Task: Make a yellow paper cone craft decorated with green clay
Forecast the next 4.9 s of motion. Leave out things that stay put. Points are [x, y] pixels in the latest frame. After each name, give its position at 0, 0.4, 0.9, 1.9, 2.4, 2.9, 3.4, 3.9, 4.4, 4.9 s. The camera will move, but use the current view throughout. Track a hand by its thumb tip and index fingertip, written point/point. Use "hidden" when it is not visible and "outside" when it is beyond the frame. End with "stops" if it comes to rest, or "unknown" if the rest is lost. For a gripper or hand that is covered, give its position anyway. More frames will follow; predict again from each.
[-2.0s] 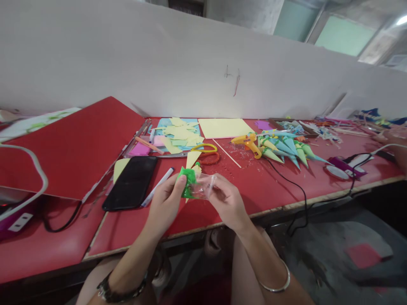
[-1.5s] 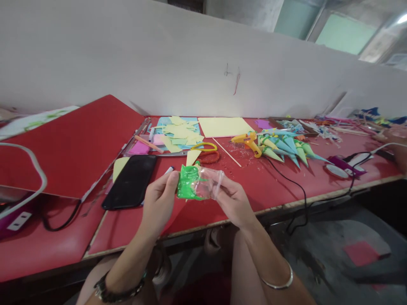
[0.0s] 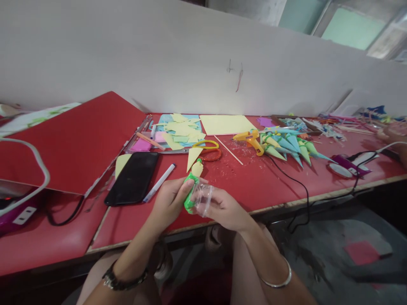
clear bag of green clay: [198, 196] [194, 187] [193, 193] [186, 174] [186, 176] [185, 175] [172, 164] stops
small green clay piece: hidden hidden hidden [211, 174] [207, 180] [211, 178] [210, 179] [207, 182] [203, 184] [205, 187]
left hand: [195, 180]/[201, 193] [186, 175]/[181, 194] [192, 177]/[194, 189] [173, 163]/[169, 183] [172, 165]/[168, 183] [171, 164]/[167, 183] [174, 171]/[159, 152] [205, 185]/[208, 179] [205, 185]/[205, 185] [206, 187]/[206, 189]
right hand: [195, 210]/[187, 207] [194, 203]/[189, 190] [185, 208]/[181, 202] [218, 176]/[218, 175] [210, 180]/[208, 175] [212, 179]/[209, 174] [211, 179]/[209, 177] [208, 184]/[208, 182] [206, 187]/[199, 181] [207, 190]/[198, 186]

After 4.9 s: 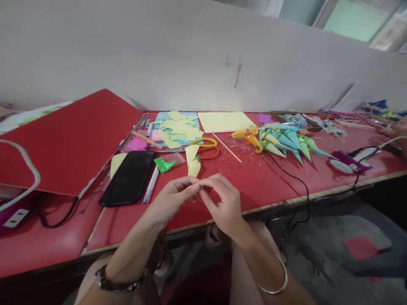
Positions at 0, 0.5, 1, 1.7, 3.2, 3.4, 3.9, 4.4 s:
small green clay piece: [201, 186] [217, 172] [216, 174] [216, 178] [216, 176] stops
small green clay piece: hidden hidden hidden [169, 170] [168, 176] [170, 172] [175, 164] hidden
left hand: [202, 187]/[203, 188] [189, 172]/[190, 178] [179, 164]/[176, 186] [172, 161]/[172, 181] [174, 163]/[173, 183] [184, 169]/[184, 167] [178, 165]/[174, 177] [181, 167]/[183, 167]
right hand: [203, 190]/[194, 186] [219, 173]/[211, 169] [214, 176]/[209, 180] [216, 174]/[210, 178] [219, 172]/[214, 174] [213, 176]/[212, 174] [217, 173]/[212, 173] [212, 177]/[211, 179]

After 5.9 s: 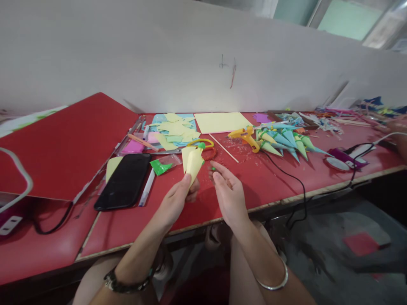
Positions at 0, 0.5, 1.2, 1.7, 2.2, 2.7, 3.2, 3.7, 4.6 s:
yellow paper cone with green decorations: [194, 164] [205, 176] [200, 178] [195, 180] [197, 181] [198, 181] [198, 183] stops
small green clay piece: [213, 169] [213, 174] [209, 173] [208, 175] [206, 178] [206, 178] stops
left hand: [193, 174]/[191, 194] [205, 183]/[208, 197] [199, 184]/[206, 179] [204, 184]/[203, 190] [206, 186]/[201, 198] [207, 188]/[204, 197] [204, 189]/[201, 199] [206, 191]/[202, 200] [203, 191]/[198, 204]
right hand: [214, 173]/[212, 163] [206, 178]/[204, 170] [210, 177]/[207, 170] [210, 178]/[207, 172] [209, 179]/[203, 176] [207, 180]/[208, 180] [208, 180]/[206, 178] [207, 181]/[207, 181] [208, 181]/[206, 182]

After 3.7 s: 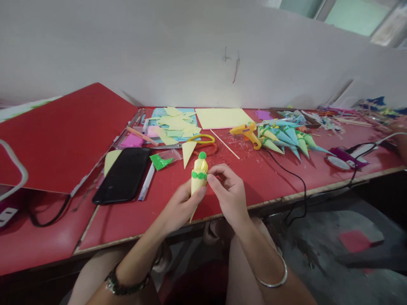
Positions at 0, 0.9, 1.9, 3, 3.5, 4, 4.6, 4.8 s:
left hand: [207, 187]/[202, 196] [204, 187]/[199, 200] [205, 187]/[204, 197] [203, 194]/[200, 202] [206, 187]/[207, 195] [205, 187]/[208, 192] [203, 183]/[199, 197] [202, 184]/[198, 197]
right hand: [208, 176]/[208, 176] [210, 176]/[207, 178] [211, 178]/[211, 180] [209, 180]/[208, 184] [209, 183]/[208, 183] [208, 181]/[208, 184] [208, 183]/[205, 184] [205, 184]/[205, 185]

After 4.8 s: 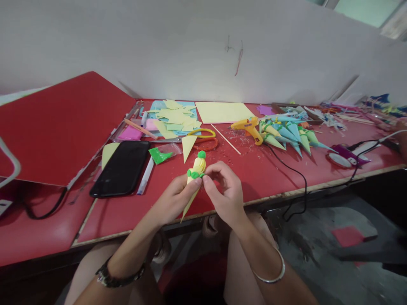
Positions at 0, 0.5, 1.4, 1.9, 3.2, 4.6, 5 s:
yellow paper cone with green decorations: [195, 178] [194, 180] [193, 181] [193, 178] [190, 166] [200, 170] [199, 169]
small green clay piece: hidden hidden hidden hidden [216, 163] [216, 163] [207, 167]
left hand: [202, 178]/[197, 192] [203, 192]/[200, 196] [202, 194]/[200, 198] [203, 189]/[200, 192] [202, 175]/[198, 177] [208, 175]/[202, 188] [209, 175]/[203, 185]
right hand: [205, 178]/[205, 179] [204, 179]/[203, 181] [202, 181]/[202, 183] [207, 176]/[203, 172] [216, 165]/[212, 162] [216, 166]/[215, 157] [211, 170]/[204, 164]

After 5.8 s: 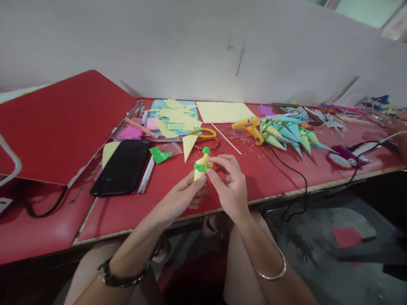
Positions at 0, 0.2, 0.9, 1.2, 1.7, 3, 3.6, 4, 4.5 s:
yellow paper cone with green decorations: [201, 169] [202, 170] [202, 170] [201, 170] [198, 170] [195, 173] [196, 174] [194, 173] [173, 158]
small green clay piece: [209, 164] [207, 169] [207, 169] [208, 169] [204, 172] [200, 176] [201, 176] [199, 178] [174, 155]
left hand: [211, 176]/[202, 188] [212, 176]/[202, 188] [210, 178]/[200, 191] [209, 179]/[199, 193] [204, 177]/[196, 191] [203, 186]/[208, 178] [203, 189]/[208, 180] [203, 184]/[205, 181] [188, 165]/[184, 171]
right hand: [210, 170]/[207, 160] [210, 170]/[210, 159] [208, 170]/[211, 163] [208, 171]/[210, 165] [209, 173]/[206, 169] [202, 180]/[199, 176] [202, 178]/[200, 178] [198, 184]/[198, 177] [216, 166]/[211, 161]

